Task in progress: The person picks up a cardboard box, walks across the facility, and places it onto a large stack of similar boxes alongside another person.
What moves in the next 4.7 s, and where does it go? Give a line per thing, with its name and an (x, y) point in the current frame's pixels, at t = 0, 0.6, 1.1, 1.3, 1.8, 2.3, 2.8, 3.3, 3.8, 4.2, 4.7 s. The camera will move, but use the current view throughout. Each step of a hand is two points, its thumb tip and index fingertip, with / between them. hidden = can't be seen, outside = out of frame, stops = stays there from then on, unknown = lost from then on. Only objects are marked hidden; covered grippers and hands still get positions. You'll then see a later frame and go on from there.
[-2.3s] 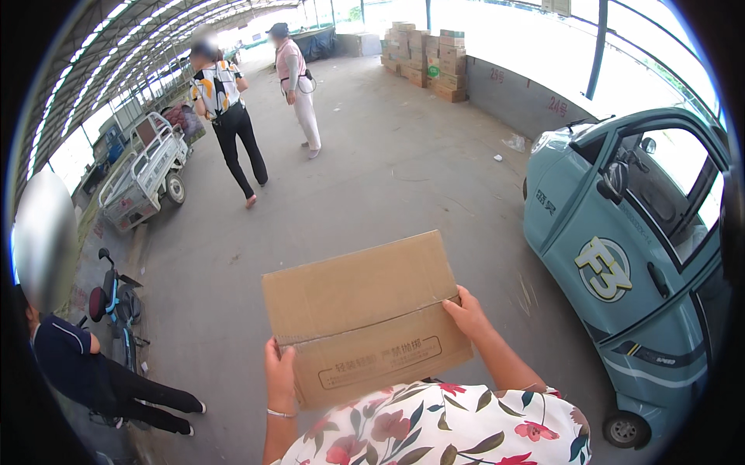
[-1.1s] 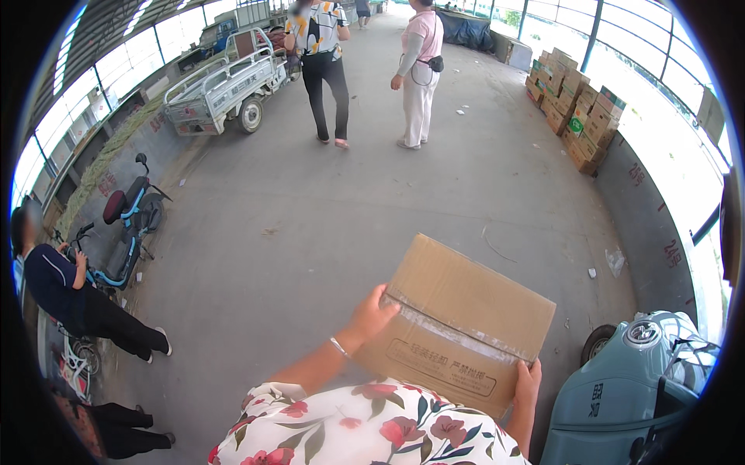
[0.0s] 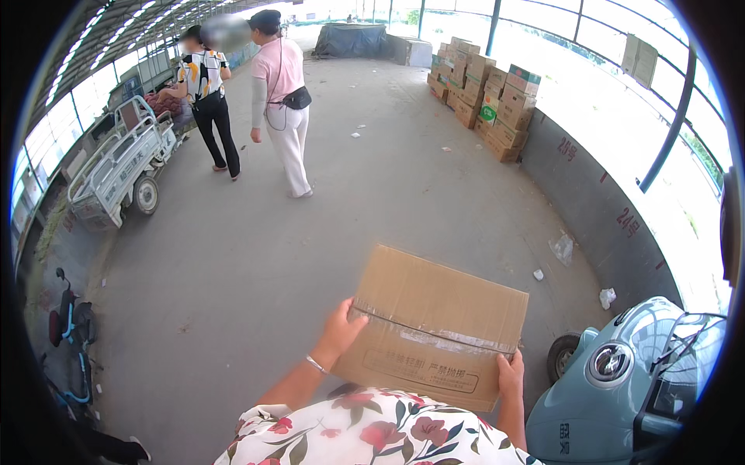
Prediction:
cardboard box with pink print: (434, 331) (421, 270) (428, 227) (436, 217) (471, 192) (475, 165) (476, 149) (490, 139) (478, 128) (473, 111) (470, 92)
left hand: (363, 317)/(354, 298) (356, 261)/(351, 248) (369, 223)/(362, 214) (380, 213)/(374, 205) (425, 176)/(422, 173) (433, 151)/(431, 149) (438, 138)/(437, 137) (456, 125)/(456, 125) (447, 116)/(447, 116) (445, 104)/(443, 105) (442, 81)/(440, 85)
right hand: (500, 354)/(505, 342) (483, 288)/(489, 281) (481, 237)/(485, 232) (486, 230)/(490, 226) (514, 213)/(518, 211) (511, 182)/(514, 182) (507, 163)/(511, 163) (518, 155)/(523, 156) (505, 139)/(508, 140) (497, 118)/(498, 119) (496, 103)/(497, 104)

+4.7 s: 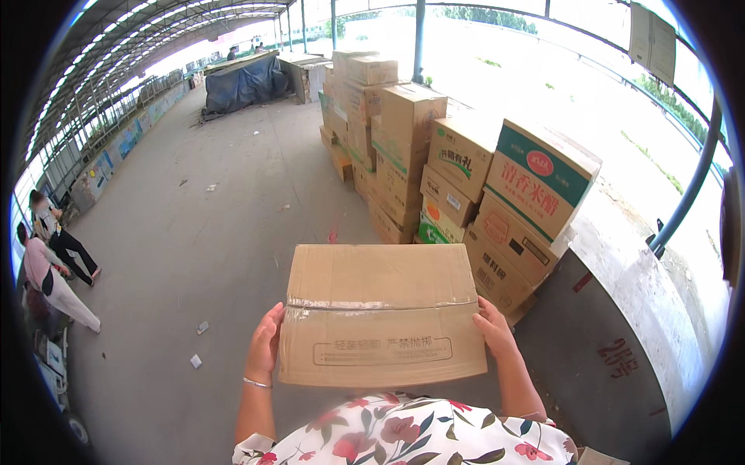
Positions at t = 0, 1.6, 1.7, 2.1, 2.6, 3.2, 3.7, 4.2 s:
cardboard box with pink print: (382, 312) (422, 80) (416, 75) (426, 77) (417, 83) stops
left hand: (272, 325)/(281, 306) (367, 43)/(378, 43) (374, 35)/(389, 37) (379, 35)/(394, 42) (368, 44)/(379, 46) (365, 51)/(375, 53) stops

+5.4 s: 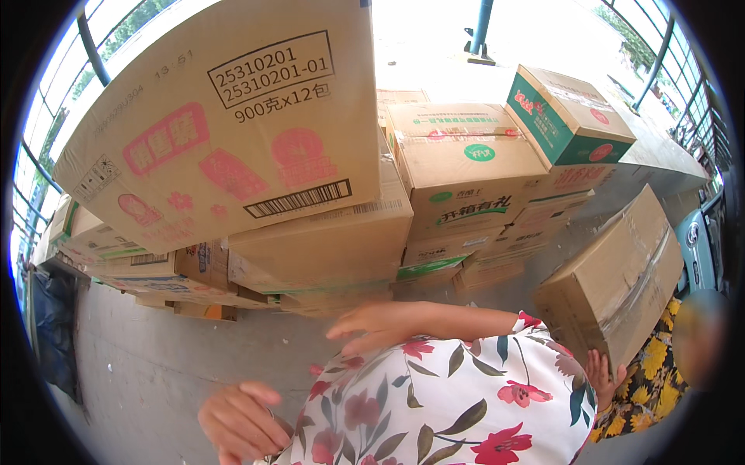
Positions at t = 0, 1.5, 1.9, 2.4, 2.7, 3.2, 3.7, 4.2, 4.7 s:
right hand: (351, 355)/(334, 337) (400, 423)/(403, 414) (376, 445)/(380, 433) (386, 444)/(390, 433) (394, 443)/(396, 433) (396, 435)/(398, 421) (400, 431)/(400, 418) (396, 432)/(395, 419) (388, 442)/(391, 432)

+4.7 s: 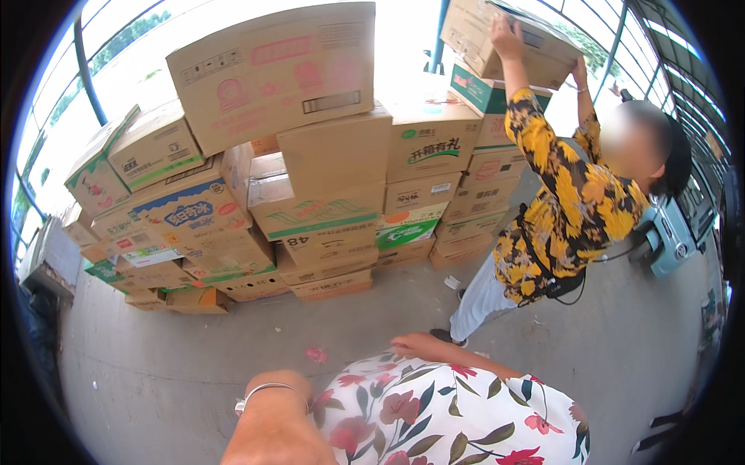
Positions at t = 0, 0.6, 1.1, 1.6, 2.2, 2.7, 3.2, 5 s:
left hand: outside outside outside outside outside outside/(220, 458) outside outside
right hand: (395, 353)/(394, 348) (391, 356)/(390, 348) (390, 355)/(391, 354) (383, 355)/(385, 351) (378, 350)/(381, 342) (375, 347)/(379, 343) (373, 354)/(375, 349) (379, 354)/(382, 353)

